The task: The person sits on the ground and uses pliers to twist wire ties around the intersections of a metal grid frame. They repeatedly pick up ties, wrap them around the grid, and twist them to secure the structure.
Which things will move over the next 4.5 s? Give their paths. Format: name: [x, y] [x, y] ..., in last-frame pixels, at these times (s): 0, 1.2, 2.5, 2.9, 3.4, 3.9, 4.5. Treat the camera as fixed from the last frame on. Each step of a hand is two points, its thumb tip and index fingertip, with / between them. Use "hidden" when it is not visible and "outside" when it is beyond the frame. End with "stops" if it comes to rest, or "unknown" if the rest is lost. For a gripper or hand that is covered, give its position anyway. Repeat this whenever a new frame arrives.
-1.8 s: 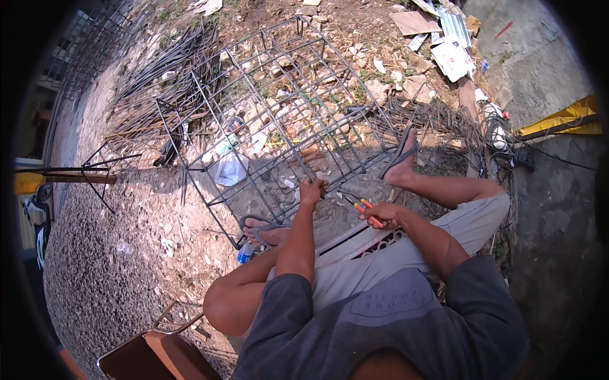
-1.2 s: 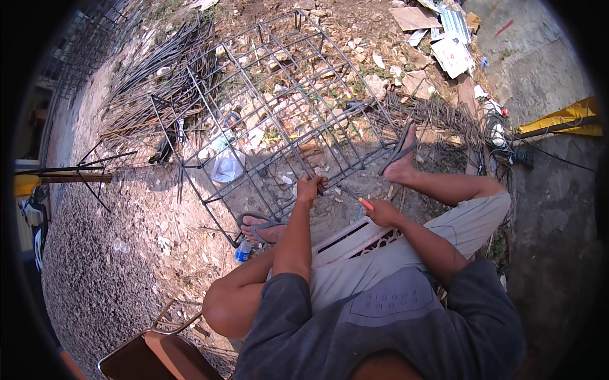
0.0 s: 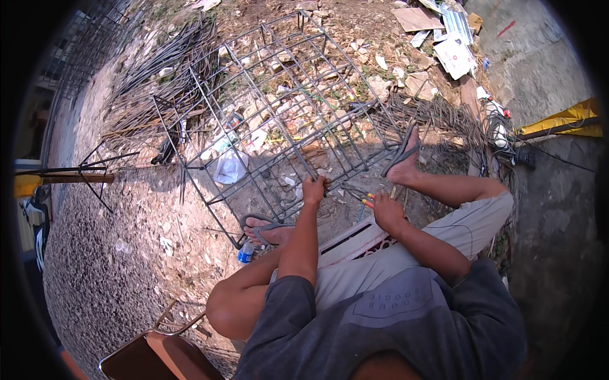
left hand: [324, 174]/[322, 177] [336, 184]/[314, 176] [336, 185]/[339, 184] stops
right hand: [376, 208]/[379, 197] [375, 212]/[384, 202] [372, 206]/[383, 206] [366, 207]/[377, 221] [362, 225]/[376, 223] [372, 214]/[377, 207] [369, 210]/[375, 215]

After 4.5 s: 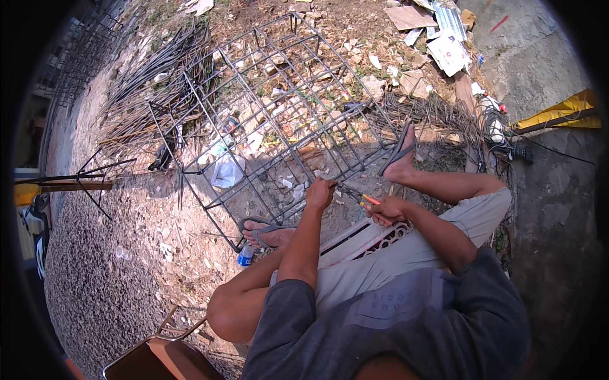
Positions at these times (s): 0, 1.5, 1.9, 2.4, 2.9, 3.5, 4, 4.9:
pliers with orange-yellow handles: [364, 199] [366, 218] [349, 214] [341, 204] [345, 205] [349, 186] [344, 179] [361, 174]
thin wire tie: hidden hidden hidden hidden [337, 189] [329, 166] [328, 158] [329, 149]
left hand: [333, 189]/[336, 182] [334, 189]/[335, 183] [332, 188]/[335, 183] [332, 188]/[335, 184] [333, 188]/[336, 183] [326, 165]/[329, 166] [329, 162]/[332, 162] [316, 152]/[321, 145]
right hand: [367, 210]/[373, 216] [359, 217]/[367, 223] [344, 200]/[352, 210] [338, 196]/[344, 205] [341, 197]/[348, 206] [348, 202]/[346, 190] [351, 198]/[345, 181] [363, 188]/[359, 164]

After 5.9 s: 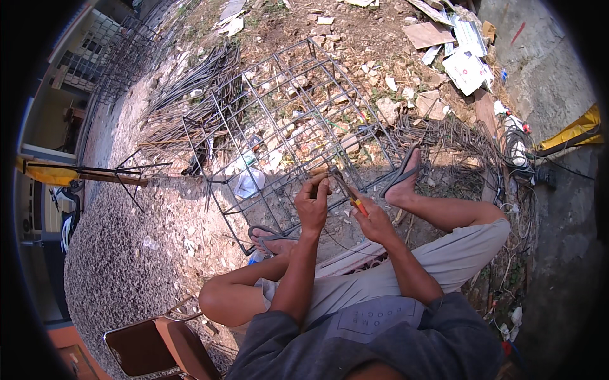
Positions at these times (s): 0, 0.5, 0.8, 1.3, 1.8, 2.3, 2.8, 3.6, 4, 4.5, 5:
pliers with orange-yellow handles: [354, 199] [356, 199] [363, 185] [364, 176] [376, 179] [378, 185] [377, 195] [377, 197] [384, 193] [379, 198] [380, 190]
thin wire tie: [327, 172] [324, 175] [325, 174] [324, 178] [332, 183] [333, 183] [336, 189] [339, 201] [347, 198] [345, 193] [341, 194]
left hand: [325, 181]/[326, 177] [314, 176]/[321, 179] [314, 177]/[318, 182] [315, 181]/[320, 184] [323, 183]/[327, 186] [322, 186]/[325, 184] [326, 191]/[331, 191] [330, 202]/[335, 201] [342, 201]/[342, 199] [339, 195]/[339, 191] [334, 197]/[335, 194]
right hand: [355, 210]/[355, 189] [356, 210]/[353, 185] [371, 198]/[360, 175] [382, 182]/[361, 163] [388, 184]/[380, 170] [389, 193]/[382, 179] [376, 201]/[369, 187] [375, 208]/[388, 198] [387, 196]/[391, 191] [385, 203]/[380, 191] [387, 198]/[383, 182]

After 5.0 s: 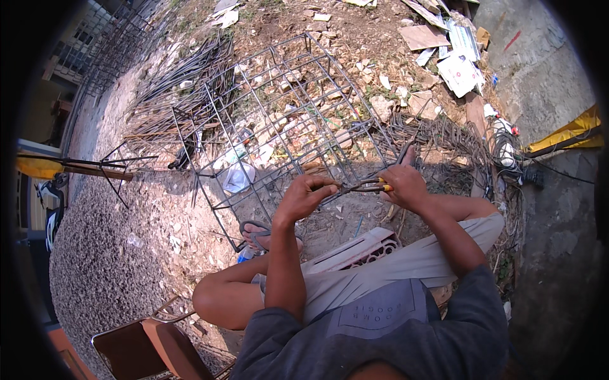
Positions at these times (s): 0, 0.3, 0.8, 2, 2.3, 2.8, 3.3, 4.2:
pliers with orange-yellow handles: [379, 184] [380, 182] [374, 182] [359, 163] [348, 146] [348, 149] stops
thin wire tie: [341, 187] [341, 189] [336, 187] [301, 155] [295, 153] [291, 149] [284, 157] [299, 153]
left hand: [335, 190]/[335, 187] [335, 191]/[334, 187] [334, 188]/[328, 182] [297, 154]/[305, 153] [293, 155]/[298, 153] [283, 150]/[290, 148] [271, 149]/[278, 145] [295, 142]/[298, 142]
right hand: [384, 192]/[381, 176] [387, 191]/[385, 175] [387, 185]/[385, 172] [352, 168]/[363, 168] [340, 155]/[357, 145] [337, 160]/[353, 160] [307, 162]/[304, 163] [306, 164]/[302, 163]

